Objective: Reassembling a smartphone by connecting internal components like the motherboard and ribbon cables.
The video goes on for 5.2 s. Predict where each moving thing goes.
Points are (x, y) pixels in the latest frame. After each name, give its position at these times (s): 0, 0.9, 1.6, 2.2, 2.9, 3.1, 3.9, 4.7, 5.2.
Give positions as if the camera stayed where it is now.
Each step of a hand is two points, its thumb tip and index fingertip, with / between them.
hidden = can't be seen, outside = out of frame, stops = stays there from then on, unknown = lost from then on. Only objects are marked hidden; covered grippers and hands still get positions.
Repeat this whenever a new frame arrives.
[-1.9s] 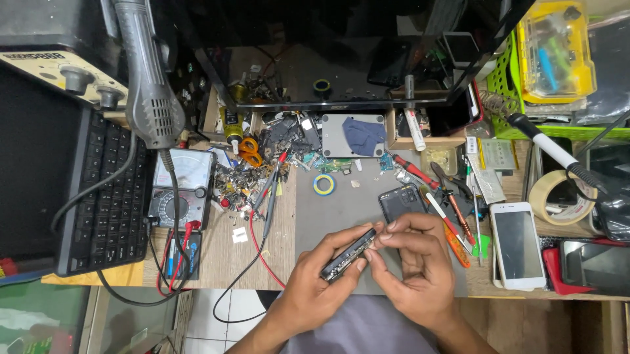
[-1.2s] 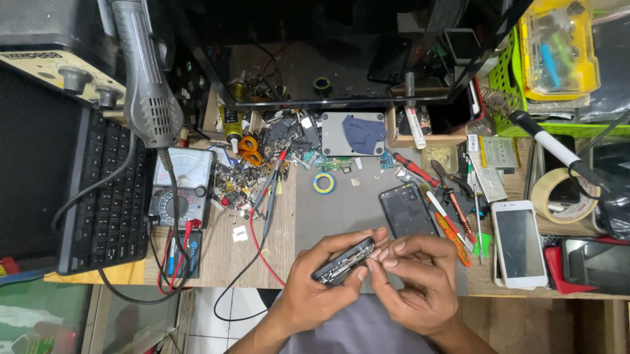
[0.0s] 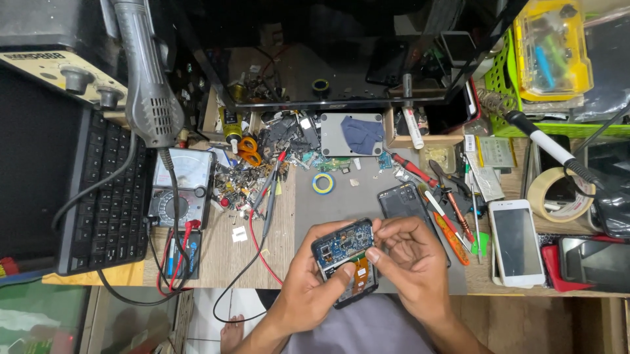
opened smartphone with exposed blue motherboard: (348, 264) (348, 260) (337, 256) (335, 257) (336, 260) (335, 261) (350, 263) (345, 265) (327, 250)
left hand: (348, 270)/(351, 224) (365, 267)/(358, 232) (356, 259)/(347, 233) (357, 263)/(346, 237) (357, 267)/(347, 244) (355, 262)/(345, 242) (356, 275)/(359, 233) (360, 262)/(352, 232) (332, 234)/(333, 210)
right hand: (373, 259)/(383, 235) (374, 260)/(383, 242) (368, 267)/(368, 243) (366, 268)/(369, 247) (367, 273)/(369, 253) (366, 272)/(367, 253) (376, 263)/(381, 246) (377, 258)/(376, 243) unknown

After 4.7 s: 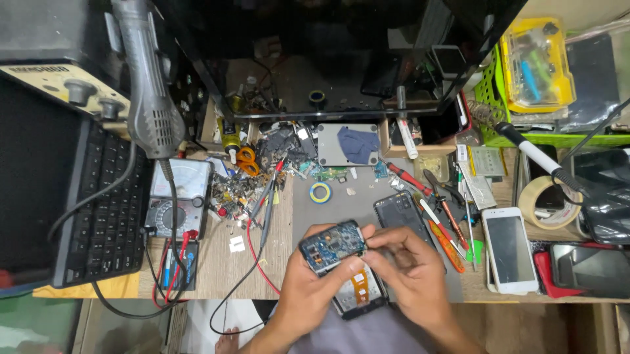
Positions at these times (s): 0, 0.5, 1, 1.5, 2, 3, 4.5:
opened smartphone with exposed blue motherboard: (343, 268) (324, 253) (324, 254) (333, 260) (340, 259) (340, 261) (334, 269)
left hand: (357, 265)/(349, 235) (329, 238)/(330, 214) (332, 238)/(334, 217) (340, 254)/(337, 223) (352, 268)/(349, 235) (354, 271)/(349, 241) (359, 278)/(351, 249)

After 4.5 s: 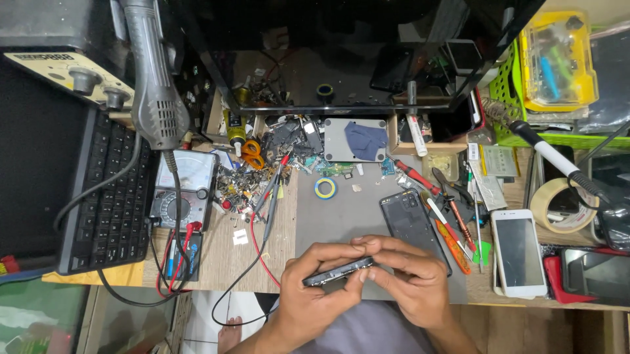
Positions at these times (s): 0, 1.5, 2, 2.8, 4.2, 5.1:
opened smartphone with exposed blue motherboard: (340, 272) (355, 251) (359, 253) (360, 265) (348, 256) (358, 255)
left hand: (365, 283)/(357, 253) (369, 265)/(367, 233) (374, 266)/(373, 235) (374, 275)/(376, 246) (368, 258)/(347, 226) (379, 257)/(362, 230)
right hand: (368, 276)/(365, 260) (379, 256)/(381, 243) (381, 260)/(388, 249) (382, 267)/(396, 257) (383, 278)/(392, 235) (390, 279)/(397, 240)

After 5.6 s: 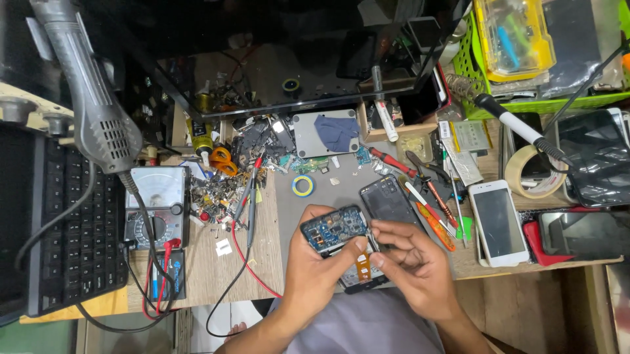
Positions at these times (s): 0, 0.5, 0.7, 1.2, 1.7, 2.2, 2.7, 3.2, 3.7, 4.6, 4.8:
opened smartphone with exposed blue motherboard: (345, 249) (352, 249) (356, 250) (359, 253) (357, 254) (358, 255) (354, 257) (359, 256) stops
left hand: (362, 246)/(345, 223) (346, 254)/(347, 224) (352, 261)/(352, 230) (358, 273)/(358, 240) (356, 271)/(357, 235) (356, 274)/(358, 237) (353, 275)/(356, 237) (359, 280)/(362, 241) (361, 280)/(364, 242) (363, 280)/(366, 244) (361, 280)/(367, 247)
right hand: (377, 263)/(378, 223) (381, 255)/(377, 228) (383, 250)/(381, 231) (383, 250)/(384, 234) (381, 250)/(379, 237) (385, 250)/(381, 235) (382, 252)/(377, 237) (383, 254)/(380, 238) stops

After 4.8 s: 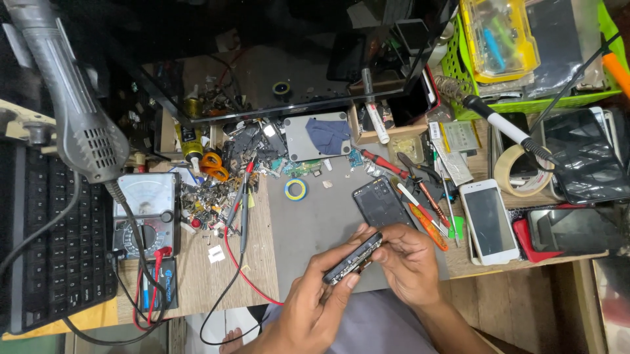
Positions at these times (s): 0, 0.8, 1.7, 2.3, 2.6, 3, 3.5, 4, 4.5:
opened smartphone with exposed blue motherboard: (353, 260) (334, 246) (342, 249) (346, 265) (344, 270) (345, 274) (333, 267) (329, 267) (327, 266)
left hand: (354, 282)/(359, 248) (339, 266)/(336, 232) (345, 270)/(347, 238) (345, 283)/(352, 254) (344, 285)/(351, 257) (345, 286)/(353, 261) (344, 281)/(337, 255) (348, 275)/(334, 254) (346, 274)/(332, 252)
right hand: (377, 255)/(376, 241) (358, 252)/(361, 241) (366, 255)/(370, 245) (367, 262)/(376, 254) (365, 263)/(378, 258) (366, 263)/(379, 262) (353, 270)/(369, 268) (351, 269)/(365, 270) (350, 267)/(363, 269)

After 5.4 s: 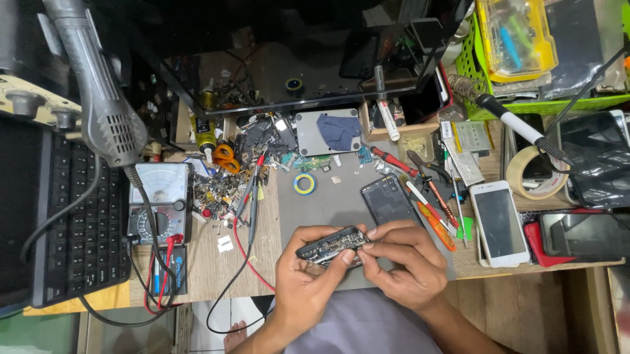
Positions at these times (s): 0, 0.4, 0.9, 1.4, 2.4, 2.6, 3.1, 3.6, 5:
opened smartphone with exposed blue motherboard: (334, 249) (336, 248) (338, 249) (338, 249) (338, 253) (334, 257) (329, 260) (328, 262) (315, 246)
left hand: (349, 260)/(337, 234) (349, 257)/(338, 234) (350, 258)/(341, 234) (351, 258)/(341, 233) (350, 264)/(341, 237) (346, 261)/(334, 238) (341, 261)/(326, 238) (344, 265)/(323, 242) (338, 256)/(320, 229)
right hand: (361, 252)/(370, 246) (361, 252)/(373, 244) (364, 250)/(378, 241) (361, 251)/(367, 240) (363, 252)/(375, 241) (364, 255)/(368, 243) (359, 262)/(360, 248) (362, 262)/(365, 243) (357, 261)/(354, 237)

